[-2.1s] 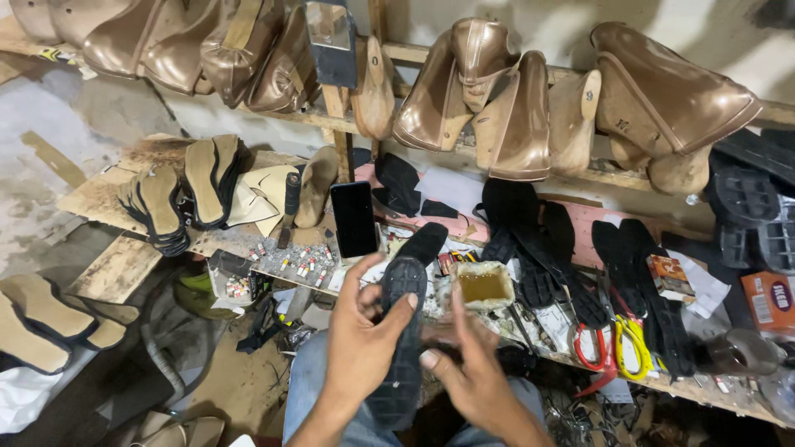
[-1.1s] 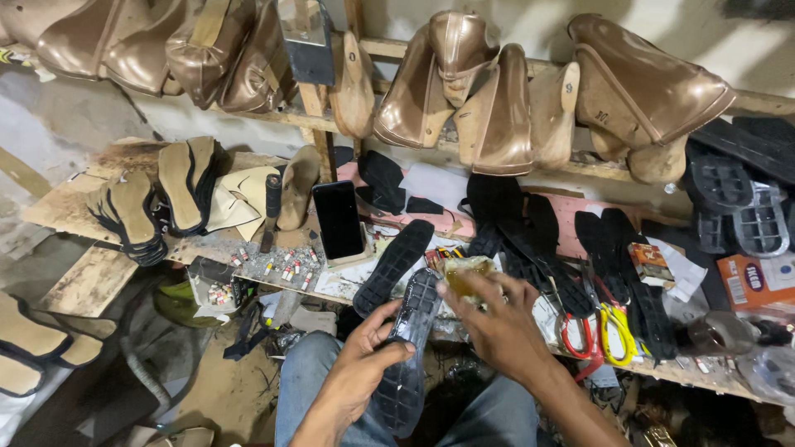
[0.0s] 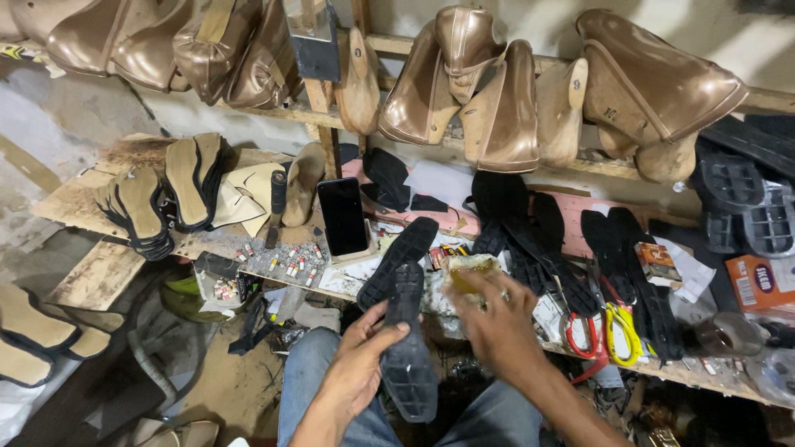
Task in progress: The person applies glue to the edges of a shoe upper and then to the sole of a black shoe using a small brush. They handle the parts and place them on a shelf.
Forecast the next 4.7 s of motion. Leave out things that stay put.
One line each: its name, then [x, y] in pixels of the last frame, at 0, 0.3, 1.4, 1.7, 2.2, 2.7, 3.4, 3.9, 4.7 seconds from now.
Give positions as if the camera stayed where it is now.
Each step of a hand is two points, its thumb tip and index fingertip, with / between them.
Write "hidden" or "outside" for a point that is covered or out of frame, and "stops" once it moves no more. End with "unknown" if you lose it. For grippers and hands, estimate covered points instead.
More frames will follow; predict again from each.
black grid-patterned shoe sole: [407, 344] [405, 332] [424, 337] [410, 317] [395, 296] [403, 281] [412, 344] [408, 339] [413, 352]
left hand: [405, 332]/[397, 303] [407, 343]/[390, 303] [433, 353]/[432, 308] [421, 329]/[413, 292] [421, 321]/[383, 276] [409, 318]/[392, 268] [416, 311]/[418, 290] [414, 325]/[410, 291] [414, 339]/[416, 307]
right hand: [462, 319]/[443, 301] [472, 286]/[482, 273] [475, 318]/[445, 308] [473, 343]/[448, 342] [477, 368]/[449, 346] [461, 339]/[465, 300] [463, 329]/[437, 317] [454, 310]/[457, 277] [469, 320]/[435, 303]

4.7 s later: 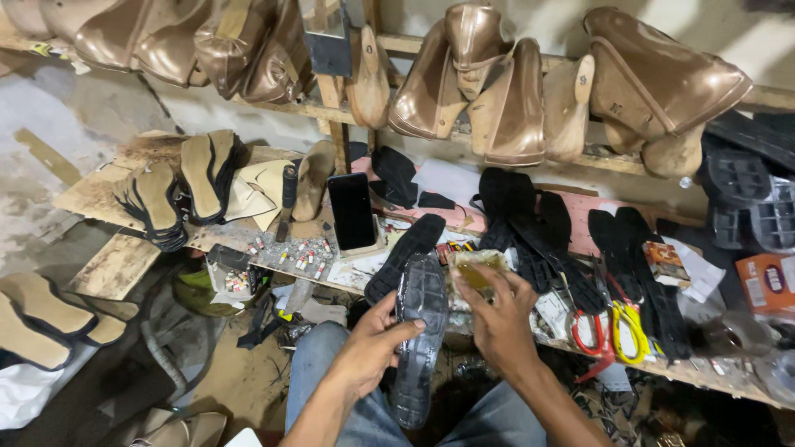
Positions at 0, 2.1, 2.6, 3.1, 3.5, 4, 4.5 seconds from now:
black grid-patterned shoe sole: [419, 338] hidden outside outside outside hidden hidden
right hand: [475, 308]/[441, 291] [520, 263]/[554, 237] [523, 270]/[550, 245] [523, 271]/[548, 246] [527, 274]/[549, 251] [529, 275]/[560, 250] [526, 254]/[542, 228]

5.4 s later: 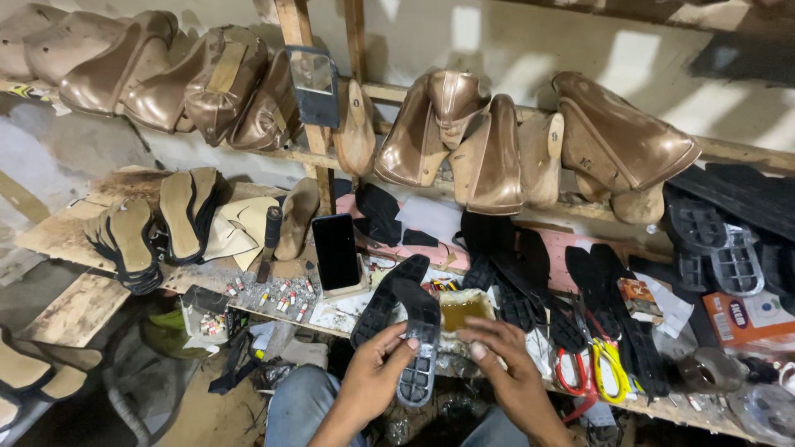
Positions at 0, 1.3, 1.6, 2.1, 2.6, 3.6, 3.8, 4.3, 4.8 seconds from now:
black grid-patterned shoe sole: [419, 338] [410, 335] [387, 314] [415, 305] [413, 384] [412, 402] [406, 394] [403, 381] [416, 382]
left hand: [416, 344]/[422, 326] [416, 339]/[398, 321] [430, 348]/[388, 320] [395, 338]/[363, 293] [410, 355]/[399, 328] [419, 402]/[417, 349] [417, 392]/[408, 343] [406, 379]/[398, 351] [420, 388]/[423, 353]
right hand: [474, 350]/[460, 340] [473, 388]/[456, 364] [470, 401]/[451, 373] [479, 376]/[498, 339] [430, 393]/[451, 335] [468, 369]/[437, 348] [471, 370]/[434, 353] [462, 328]/[469, 309] [456, 355]/[431, 342]

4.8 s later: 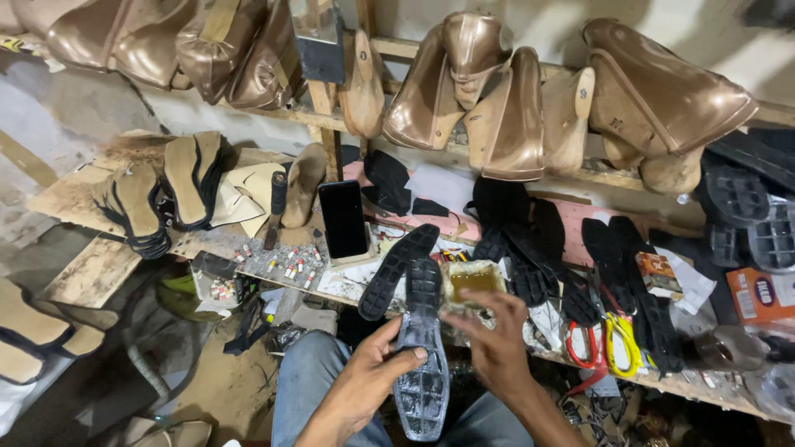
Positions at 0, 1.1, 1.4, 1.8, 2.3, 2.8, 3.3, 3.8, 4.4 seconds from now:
black grid-patterned shoe sole: [421, 349] [387, 308] [370, 302] [404, 280] [415, 346] [419, 323] [400, 344] [393, 344] [304, 285]
left hand: [424, 356]/[428, 321] [407, 328]/[387, 289] [399, 315]/[359, 286] [405, 332]/[384, 280] [421, 327]/[425, 309] [421, 321]/[420, 302] [402, 328]/[400, 299] [389, 324]/[383, 300] [268, 284]/[284, 283]
right hand: [462, 324]/[437, 310] [463, 352]/[437, 337] [454, 357]/[433, 342] [471, 325]/[469, 304] [468, 326]/[459, 303] [445, 349]/[462, 295] [460, 368]/[425, 364] [448, 377]/[428, 367] [518, 306]/[535, 272]

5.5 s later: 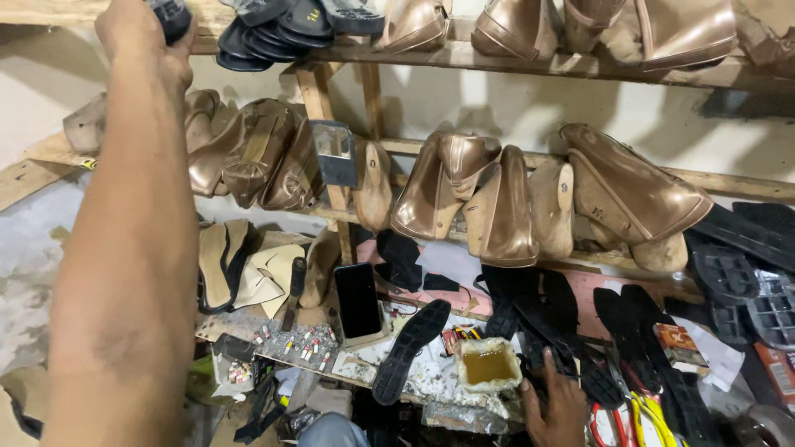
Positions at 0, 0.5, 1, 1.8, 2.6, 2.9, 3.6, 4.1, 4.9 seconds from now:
black grid-patterned shoe sole: [410, 350] [410, 350] [410, 350] [415, 352] [443, 381] [445, 387] [412, 362] [416, 423] [423, 430]
right hand: [526, 386]/[549, 351] [526, 385]/[550, 351] [529, 383]/[552, 349] [487, 391]/[491, 366] [485, 411]/[472, 380] [484, 408]/[462, 390] outside/[459, 421] [477, 423]/[466, 397] [471, 410]/[473, 370]

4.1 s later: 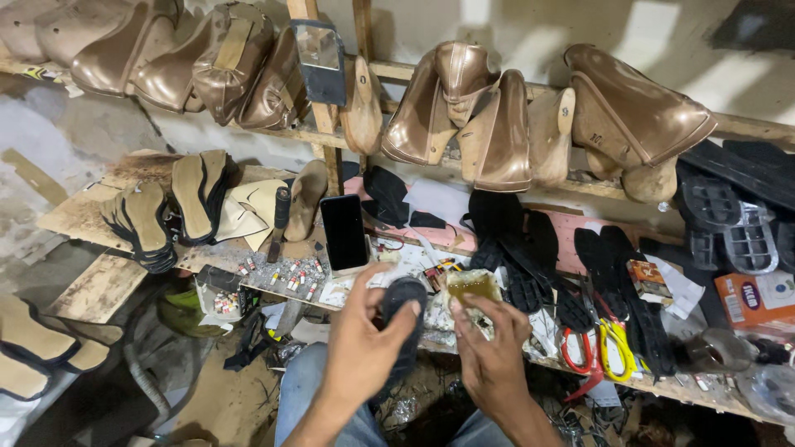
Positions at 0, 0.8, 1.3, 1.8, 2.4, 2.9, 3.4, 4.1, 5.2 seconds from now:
black grid-patterned shoe sole: [401, 333] [406, 343] [406, 364] [409, 357] [408, 334] [427, 350] [420, 316] [389, 301] [415, 350]
left hand: [410, 307]/[393, 270] [413, 343]/[402, 307] [409, 353]/[407, 316] [408, 340]/[410, 312] [417, 346]/[417, 312] [433, 348]/[439, 315] [427, 333]/[421, 290] [418, 319]/[363, 283] [416, 323]/[420, 298]
right hand: [459, 332]/[450, 306] [452, 325]/[456, 290] [462, 324]/[452, 306] [461, 348]/[428, 334] [464, 311]/[460, 300] [465, 323]/[443, 306] [472, 350]/[453, 331] [469, 363]/[443, 344] [458, 335]/[437, 319]

